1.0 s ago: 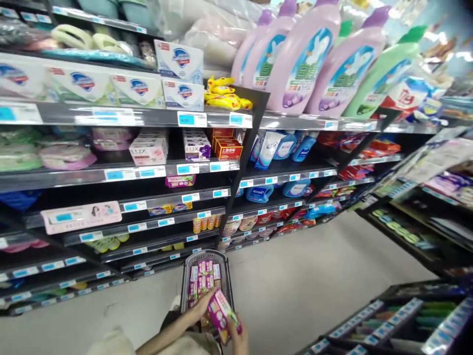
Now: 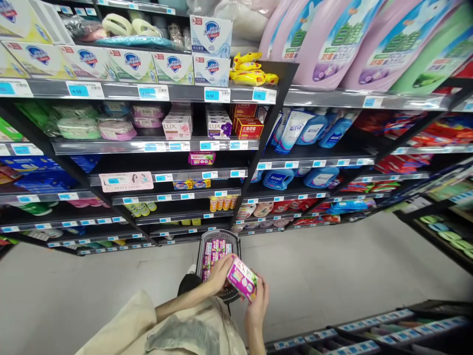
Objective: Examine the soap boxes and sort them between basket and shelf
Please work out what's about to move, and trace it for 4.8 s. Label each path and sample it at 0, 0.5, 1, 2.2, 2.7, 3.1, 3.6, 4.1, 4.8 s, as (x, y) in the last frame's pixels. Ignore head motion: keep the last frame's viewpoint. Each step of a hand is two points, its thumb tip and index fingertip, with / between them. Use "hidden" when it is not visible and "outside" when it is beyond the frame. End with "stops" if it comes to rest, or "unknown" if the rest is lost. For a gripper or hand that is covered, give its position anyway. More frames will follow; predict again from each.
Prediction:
pink wrapped soap bar: (242, 278) (242, 284) (240, 283) (268, 309) (271, 314) (275, 323) (279, 331) (245, 296) (224, 280)
left hand: (233, 257)/(238, 261) (226, 261)/(234, 264) (225, 261)/(233, 262) (251, 318)/(257, 325) (251, 332)/(269, 353) (253, 345)/(265, 344) (251, 336)/outside (244, 315)/(253, 278) (224, 299)/(221, 268)
right hand: (259, 278)/(255, 275) (267, 289)/(259, 280) (263, 287)/(258, 280) unknown

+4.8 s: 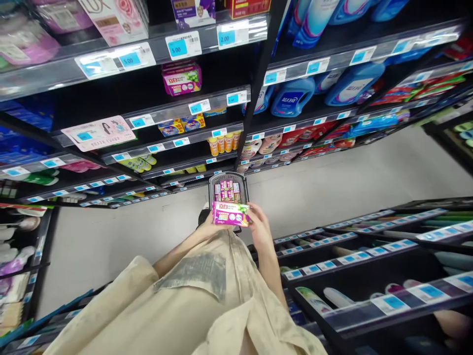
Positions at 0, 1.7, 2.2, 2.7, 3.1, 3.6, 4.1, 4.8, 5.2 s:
pink wrapped soap bar: (231, 214) (239, 226) (224, 220) (216, 224) (215, 225) (227, 213) stops
left hand: (232, 228)/(228, 204) (230, 214)/(234, 220) (227, 210)/(233, 221) unknown
right hand: (246, 209)/(247, 204) (237, 234)/(233, 217) (224, 226)/(227, 212) (220, 231)/(222, 218) (219, 231)/(222, 219) (235, 212)/(235, 207) (240, 210)/(238, 206) (241, 209)/(238, 206) (241, 208)/(239, 201)

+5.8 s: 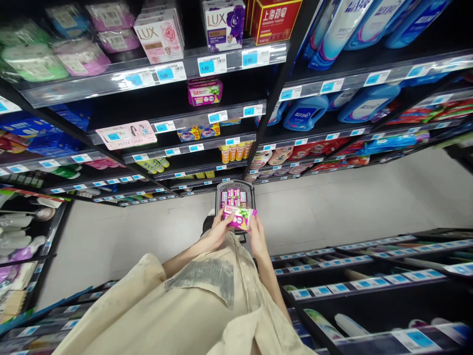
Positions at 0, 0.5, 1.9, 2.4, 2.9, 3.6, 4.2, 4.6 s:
pink wrapped soap bar: (239, 218) (243, 219) (201, 99) (204, 97) (207, 96) (210, 97) (205, 93) (205, 96)
left hand: (235, 214)/(231, 205) (236, 216)/(232, 208) (201, 98)/(193, 95) (200, 104)/(191, 92) (210, 104)/(197, 89) (211, 103)/(204, 87) (209, 116)/(213, 105) (211, 121)/(211, 108)
right hand: (250, 215)/(244, 209) (250, 216)/(249, 212) (244, 217)/(239, 215) (240, 220)/(236, 218) (238, 218)/(235, 218) (240, 219)/(236, 217) (239, 220)/(236, 220) (238, 214)/(235, 217)

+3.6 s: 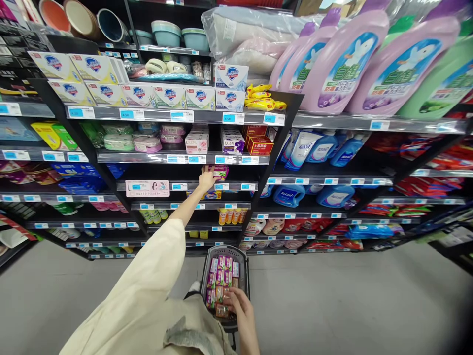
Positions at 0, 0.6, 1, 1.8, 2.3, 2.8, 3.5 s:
left hand: (219, 177)/(216, 166) (217, 185)/(221, 178) (217, 188)/(219, 180) (194, 314)/(189, 308) (182, 315)/(187, 293) (189, 302)/(191, 286) (192, 292)/(193, 278)
right hand: (231, 291)/(227, 290) (231, 292)/(226, 294) (230, 285)/(226, 291) (230, 299)/(232, 299) (221, 290)/(230, 291) (224, 287)/(233, 287) (226, 281)/(233, 285)

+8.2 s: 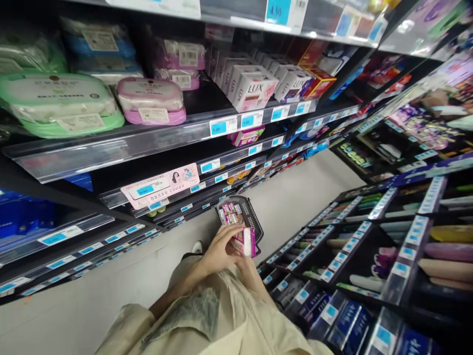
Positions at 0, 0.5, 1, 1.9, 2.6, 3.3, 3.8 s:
pink wrapped soap bar: (245, 241) (226, 235) (219, 229) (216, 230) (223, 233) (222, 232) (229, 238)
left hand: (245, 258)/(244, 228) (228, 245)/(217, 219) (213, 225)/(213, 227) (218, 237)/(212, 225) (226, 243)/(218, 224) (224, 243)/(214, 222) (226, 249)/(227, 227)

